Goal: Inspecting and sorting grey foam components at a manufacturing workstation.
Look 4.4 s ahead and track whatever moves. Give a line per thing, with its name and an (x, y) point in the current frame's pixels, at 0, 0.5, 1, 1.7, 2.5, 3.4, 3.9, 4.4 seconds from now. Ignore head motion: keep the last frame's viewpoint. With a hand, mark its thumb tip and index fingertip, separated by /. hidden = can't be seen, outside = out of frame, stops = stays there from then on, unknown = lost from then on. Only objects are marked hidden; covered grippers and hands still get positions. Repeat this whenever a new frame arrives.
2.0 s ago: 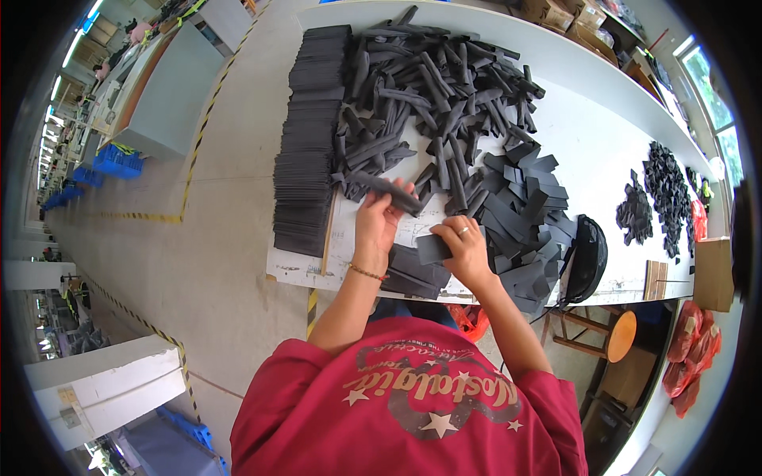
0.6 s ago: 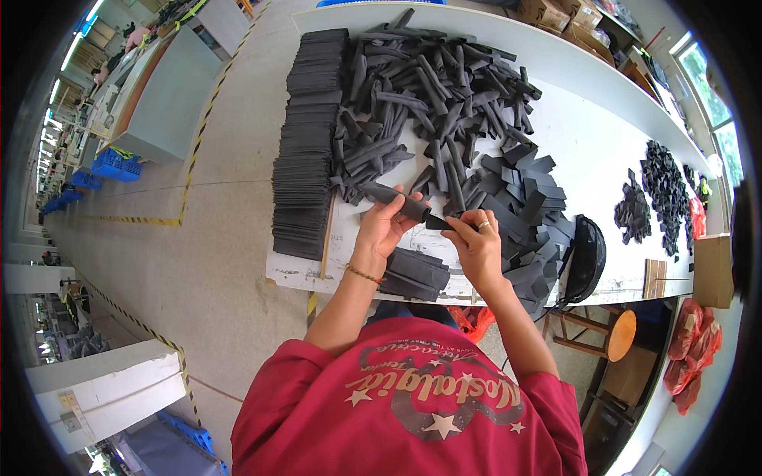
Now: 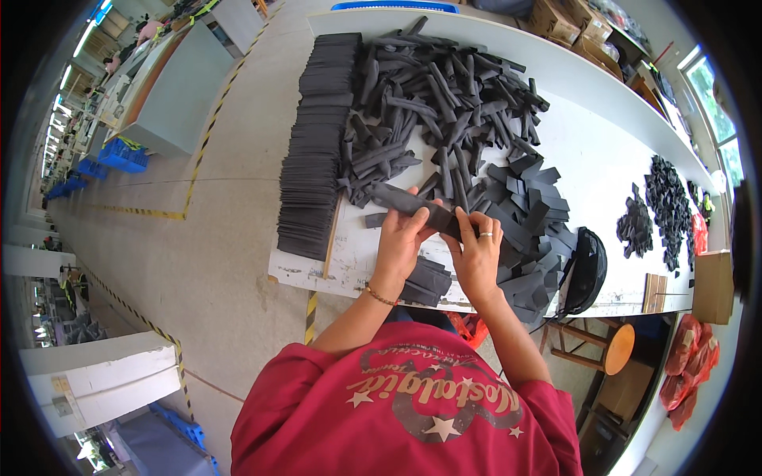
dark grey fabric sleeve: (411, 206) (399, 210) (400, 210) (402, 207) (399, 205) (414, 227) (419, 278) (417, 279)
flattened grey fabric sleeve: (377, 220) (377, 220) (377, 220) (377, 220) (377, 220) (377, 220) (377, 220) (391, 210)
left hand: (423, 208)/(418, 190) (420, 206)/(436, 205) (419, 206)/(436, 202) (403, 193)/(422, 190) (399, 191)/(419, 185) (379, 197)/(390, 194) (393, 241)/(389, 237) (390, 226)/(384, 219)
right hand: (449, 236)/(458, 209) (436, 247)/(444, 233) (441, 248)/(448, 239) (437, 237)/(443, 232) (428, 228)/(434, 223) (441, 232)/(447, 233) (444, 280)/(452, 277) (503, 233)/(512, 220)

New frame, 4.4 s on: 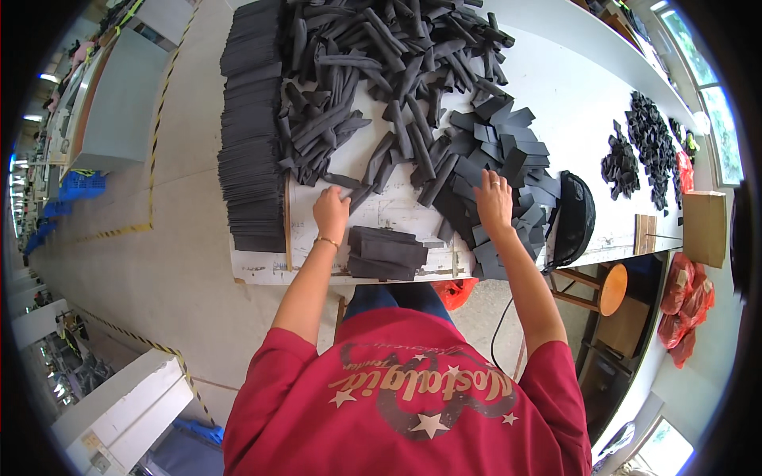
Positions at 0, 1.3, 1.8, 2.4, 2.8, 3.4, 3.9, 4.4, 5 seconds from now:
dark grey fabric sleeve: hidden (351, 186) (353, 185) (362, 197) (355, 203) (361, 200) (356, 197) (357, 193) (367, 192)
flattened grey fabric sleeve: (344, 182) (360, 143) stops
left hand: (348, 198)/(340, 191) (358, 185)/(361, 183) (355, 181)/(366, 179) (381, 194)/(383, 183) (380, 194)/(397, 189) (373, 188)/(392, 180) (355, 182)/(376, 170) (354, 179)/(375, 168) (325, 170)/(332, 170)
right hand: (476, 187)/(484, 172) (428, 233)/(426, 207) (424, 225)/(417, 205) (413, 223)/(409, 195) (407, 235)/(406, 219) (412, 230)/(416, 223) (409, 222)/(413, 217) (405, 216)/(409, 211) (412, 216)/(415, 213)

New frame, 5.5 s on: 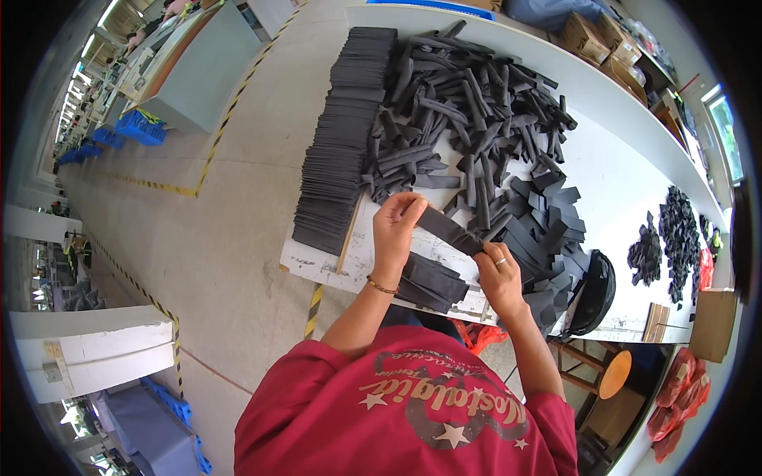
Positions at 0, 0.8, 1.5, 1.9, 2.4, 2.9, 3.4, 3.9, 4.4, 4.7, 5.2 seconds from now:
dark grey fabric sleeve: (449, 231) (451, 232) (450, 228) (443, 226) (447, 234) (466, 262) (464, 256) (462, 263) (416, 311) (411, 313) (427, 297)
left hand: (416, 198)/(422, 199) (412, 202)/(418, 203) (409, 197)/(419, 200) (425, 211)/(429, 212) (427, 213)/(429, 213) (454, 230)/(459, 230) (456, 235)/(459, 238) (451, 227)/(452, 228) (394, 296)/(394, 298) (387, 295)/(388, 297) (409, 286)/(406, 284)
right hand: (482, 265)/(480, 255) (486, 241)/(489, 243) (480, 254)/(479, 242) (485, 245)/(481, 233) (475, 252)/(471, 249) (478, 237)/(469, 237) (478, 235)/(470, 235) (464, 241)/(463, 243) (440, 313)/(445, 310) (440, 301)/(445, 295) (454, 288)/(456, 286)

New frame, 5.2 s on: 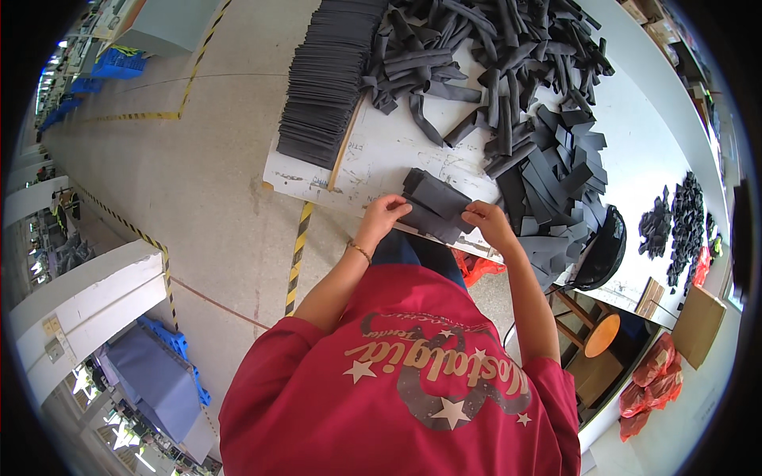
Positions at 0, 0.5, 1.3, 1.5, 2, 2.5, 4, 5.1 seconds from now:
dark grey fabric sleeve: (424, 121) (424, 121) (451, 127) (444, 141) (443, 119) (482, 119) (443, 84) (430, 86)
flat dark grey insert strip: hidden hidden hidden hidden (545, 187) (512, 169) (501, 111) (466, 132)
left hand: (412, 208)/(408, 206) (402, 188)/(394, 185) (432, 132)/(431, 128) (432, 140)/(427, 141) (441, 138)/(447, 124) (468, 137)/(468, 125) (444, 103)/(447, 103) (439, 96)/(441, 95)
right hand: (464, 216)/(465, 214) (475, 207)/(487, 204) (538, 180)/(539, 178) (542, 181)/(542, 177) (543, 194)/(548, 185) (524, 145)/(510, 134) (491, 132)/(510, 133) (479, 155)/(483, 138)

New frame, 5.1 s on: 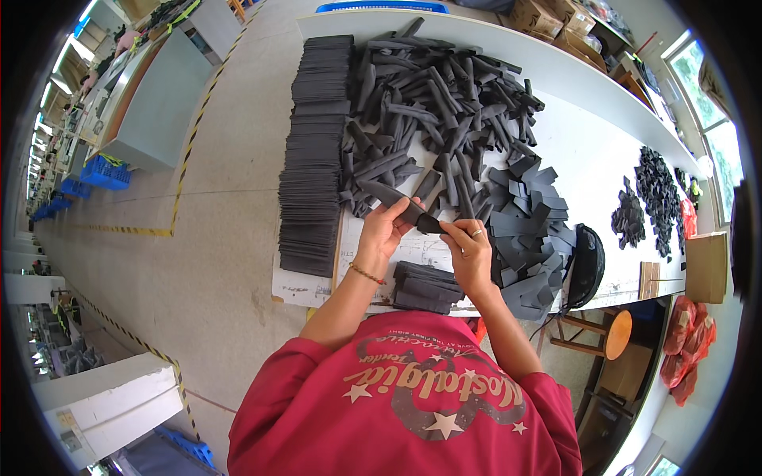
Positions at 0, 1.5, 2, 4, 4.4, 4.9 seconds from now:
dark grey fabric sleeve: (394, 200) (394, 208) (394, 204) (402, 226) (421, 305) (425, 302)
left hand: (403, 198)/(405, 196) (415, 199)/(425, 201) (401, 191)/(419, 185) (369, 205)/(379, 201) (405, 298)/(400, 291) (368, 177)/(366, 173)
right hand: (446, 238)/(445, 224) (439, 245)/(442, 235) (437, 229)/(439, 224) (434, 233)/(435, 232) (445, 306)/(456, 302) (499, 265)/(504, 266)

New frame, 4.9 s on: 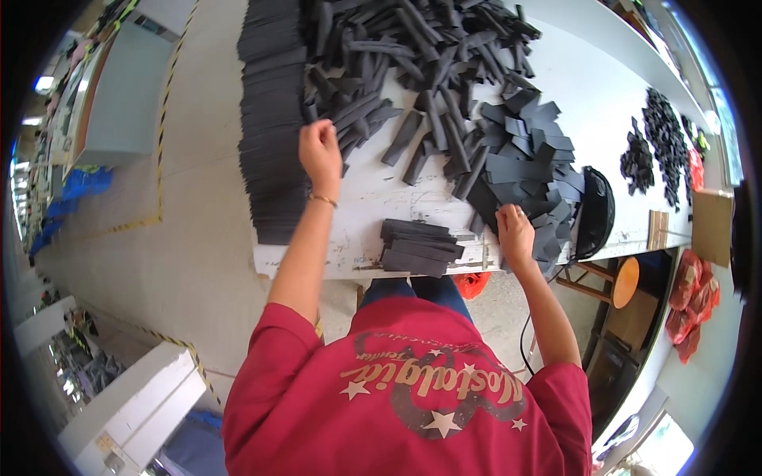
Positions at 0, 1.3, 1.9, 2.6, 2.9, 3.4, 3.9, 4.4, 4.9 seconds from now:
dark grey fabric sleeve: hidden (378, 163) (396, 165) (397, 170) (391, 167) (397, 175) (394, 174) (395, 175) (406, 195)
flat dark grey insert strip: hidden (462, 188) (441, 188) hidden hidden hidden hidden hidden hidden
left hand: (331, 130)/(329, 126) (381, 156)/(386, 155) (404, 159)/(406, 157) (419, 164)/(437, 164) (414, 163)/(436, 160) (403, 158)/(423, 151) (410, 160)/(428, 151) (388, 155)/(412, 141) (369, 172)/(377, 168)
right hand: (498, 214)/(503, 216) (469, 205)/(483, 190) (461, 200)/(462, 189) (437, 217)/(444, 196) (439, 215)/(447, 200) (446, 210)/(453, 204) (445, 202)/(449, 195) (448, 188)/(452, 189) (452, 199)/(457, 196)

